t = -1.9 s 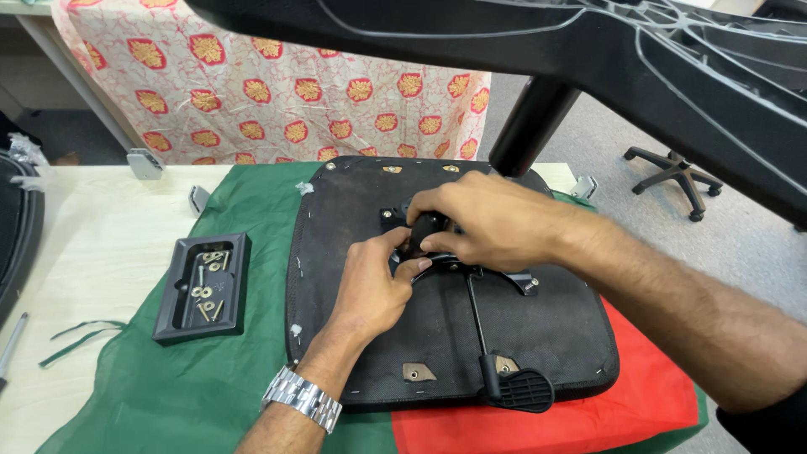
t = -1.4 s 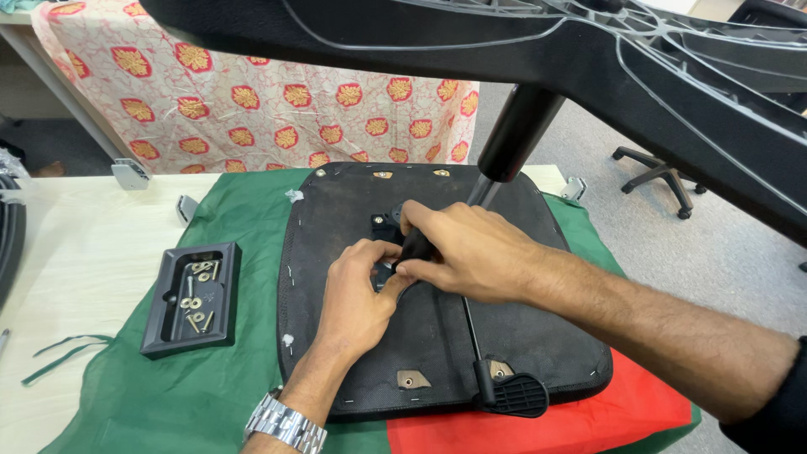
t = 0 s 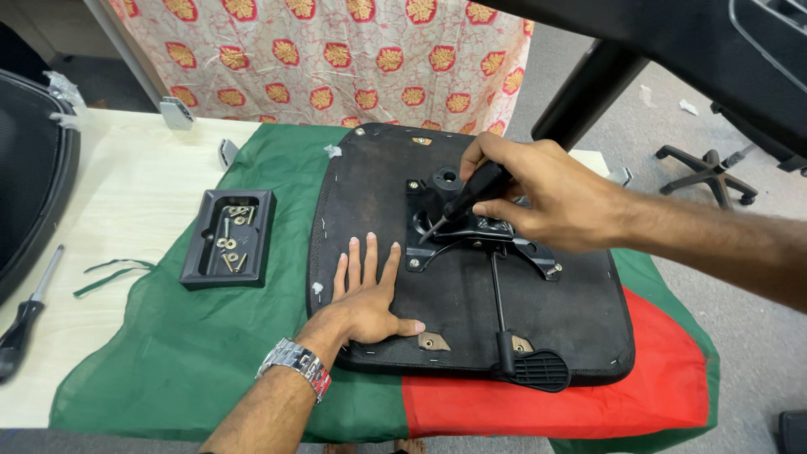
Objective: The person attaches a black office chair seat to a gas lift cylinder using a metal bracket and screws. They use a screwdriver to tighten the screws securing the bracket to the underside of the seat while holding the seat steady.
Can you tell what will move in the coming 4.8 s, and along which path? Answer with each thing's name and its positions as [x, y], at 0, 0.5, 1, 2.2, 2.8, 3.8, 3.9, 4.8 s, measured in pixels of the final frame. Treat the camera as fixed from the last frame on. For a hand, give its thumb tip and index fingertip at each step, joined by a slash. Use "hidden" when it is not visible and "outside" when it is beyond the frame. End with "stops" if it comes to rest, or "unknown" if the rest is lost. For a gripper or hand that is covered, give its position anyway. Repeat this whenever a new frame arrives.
black-handled screwdriver: [464, 199] [466, 220] [472, 216] [448, 216] [441, 211] [431, 262] [433, 266] [436, 284]
right hand: [476, 210]/[470, 179] [455, 231]/[465, 195] [462, 222]/[488, 196] [422, 241]/[487, 218] [437, 229]/[437, 192] [428, 276]/[455, 248] [428, 284]/[462, 261] [447, 322]/[459, 296]

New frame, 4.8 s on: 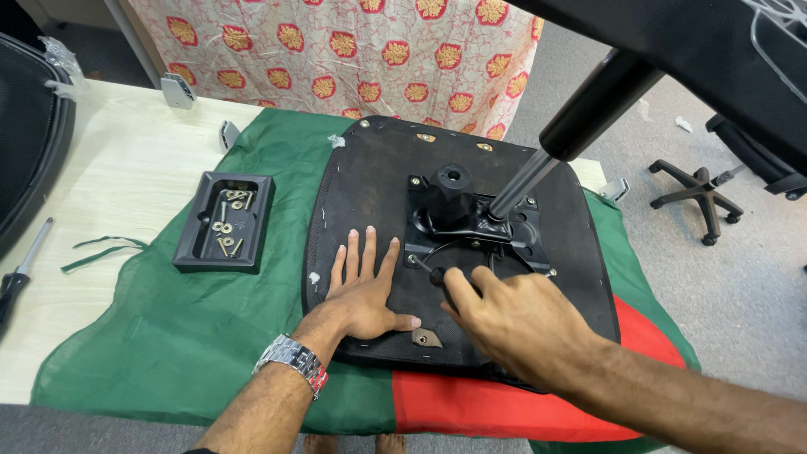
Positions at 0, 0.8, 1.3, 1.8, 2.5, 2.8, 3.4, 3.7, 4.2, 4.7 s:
black-handled screwdriver: [440, 277] [482, 232] [474, 235] [460, 205] [459, 205] [465, 204] [466, 216] [461, 212] [458, 207] [448, 206]
left hand: [419, 328]/[391, 240] [420, 323]/[393, 240] [426, 295]/[406, 242] [434, 240]/[428, 235] [431, 239]/[426, 237] [412, 272]/[410, 246] [409, 277]/[407, 251] [409, 277]/[407, 252] [409, 278]/[402, 248] [408, 277]/[396, 249]
right hand: [449, 315]/[463, 291] [484, 238]/[495, 212] [478, 210]/[496, 236] [454, 224]/[447, 175] [452, 227]/[453, 196] [457, 219]/[464, 178] [462, 225]/[476, 188] [459, 223]/[469, 190] [439, 218]/[466, 194] [423, 220]/[438, 191]

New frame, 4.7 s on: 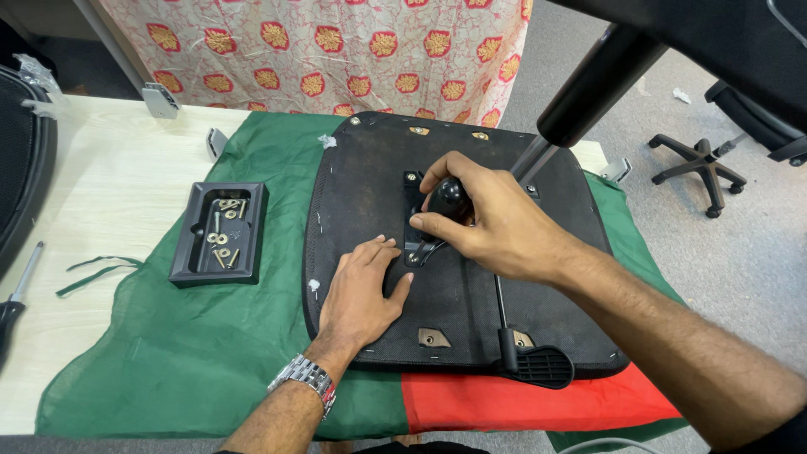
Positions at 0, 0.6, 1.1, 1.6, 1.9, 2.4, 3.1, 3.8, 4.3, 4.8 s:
black-handled screwdriver: [443, 207] [439, 214] [443, 198] [443, 202] [448, 214] [448, 222] [432, 202] [444, 222] [428, 215] [422, 206]
left hand: [408, 279]/[395, 251] [408, 280]/[395, 252] [379, 228]/[389, 220] [465, 200]/[445, 177] [461, 215]/[461, 186] [471, 210]/[462, 189] [473, 208]/[430, 185] [457, 231]/[460, 213] [432, 209]/[461, 193] [445, 214]/[425, 183]
right hand: [417, 224]/[431, 192] [415, 245]/[427, 213] [419, 223]/[448, 207] [421, 228]/[423, 186] [438, 247]/[440, 230] [422, 248]/[432, 221] [428, 243]/[432, 229] [421, 264]/[416, 221] [418, 250]/[425, 221] [409, 243]/[432, 223]

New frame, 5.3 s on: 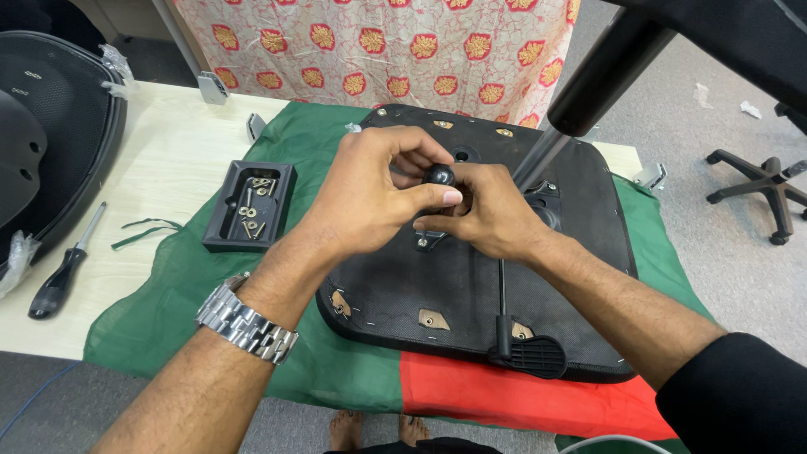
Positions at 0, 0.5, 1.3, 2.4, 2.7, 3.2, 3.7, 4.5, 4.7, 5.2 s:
black-handled screwdriver: [439, 184] [440, 177] [456, 185] [455, 193] [458, 188] [456, 191] [451, 187] [463, 191] [523, 184] [580, 242]
left hand: [451, 197]/[446, 169] [435, 199]/[425, 164] [403, 322]/[382, 236] [405, 318]/[383, 236] [405, 319]/[384, 236] [405, 322]/[385, 238] [405, 321]/[386, 238] [405, 320]/[385, 239] [401, 320]/[383, 236] [449, 217]/[438, 199]
right hand: [421, 226]/[437, 204] [424, 221]/[434, 202] [454, 205]/[449, 175] [455, 184]/[491, 171] [455, 207]/[447, 185] [449, 210]/[445, 184] [444, 207]/[441, 184] [454, 189]/[479, 184] [528, 196]/[528, 178] [634, 233]/[618, 242]

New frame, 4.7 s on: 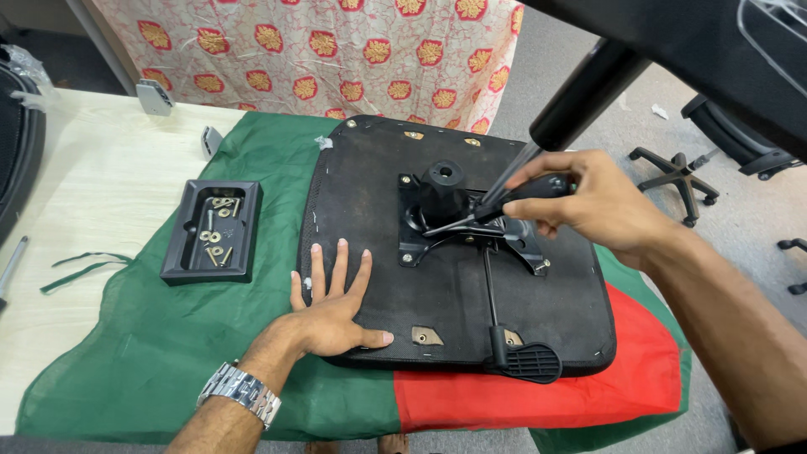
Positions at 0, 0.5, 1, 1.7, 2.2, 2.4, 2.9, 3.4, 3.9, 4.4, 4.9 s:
black-handled screwdriver: [507, 203] [559, 254] [568, 272] [616, 235] [625, 229] [634, 219] [626, 212] [630, 211] [620, 214] [621, 201] [616, 201]
left hand: [389, 343]/[361, 256] [434, 237]/[421, 219] [520, 142]/[504, 107] [531, 128]/[507, 90] [537, 128]/[512, 88] [537, 130]/[514, 89] [544, 133]/[520, 92] [542, 132]/[519, 92] [541, 131]/[518, 90] [542, 130]/[518, 91] [542, 131]/[516, 96]
right hand: [513, 215]/[510, 196] [608, 243]/[592, 251] [604, 262]/[598, 261] [620, 225]/[630, 220] [639, 211]/[648, 211] [638, 202]/[653, 198] [626, 191]/[648, 187] [634, 187]/[654, 190] [614, 193]/[639, 198] [610, 173]/[620, 172] [661, 155]/[622, 153]

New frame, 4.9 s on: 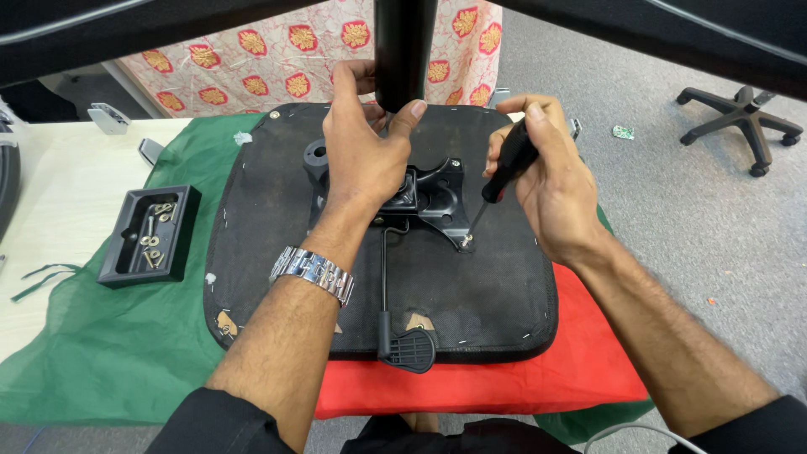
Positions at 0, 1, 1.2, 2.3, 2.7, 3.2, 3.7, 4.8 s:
black-handled screwdriver: [502, 177] [507, 175] [506, 185] [491, 178] [501, 167] [502, 166] [501, 164] [477, 155]
left hand: [419, 104]/[381, 68] [421, 105]/[378, 69] [419, 104]/[379, 71] [404, 121]/[371, 91] [517, 193]/[482, 166] [494, 177]/[502, 141] [518, 163]/[497, 141] [503, 162]/[471, 133]
right hand: [540, 114]/[503, 117] [530, 105]/[503, 122] [514, 120]/[521, 131] [463, 148]/[508, 139] [485, 136]/[517, 138] [488, 216]/[496, 177] [485, 195]/[509, 196] [489, 208]/[509, 132]

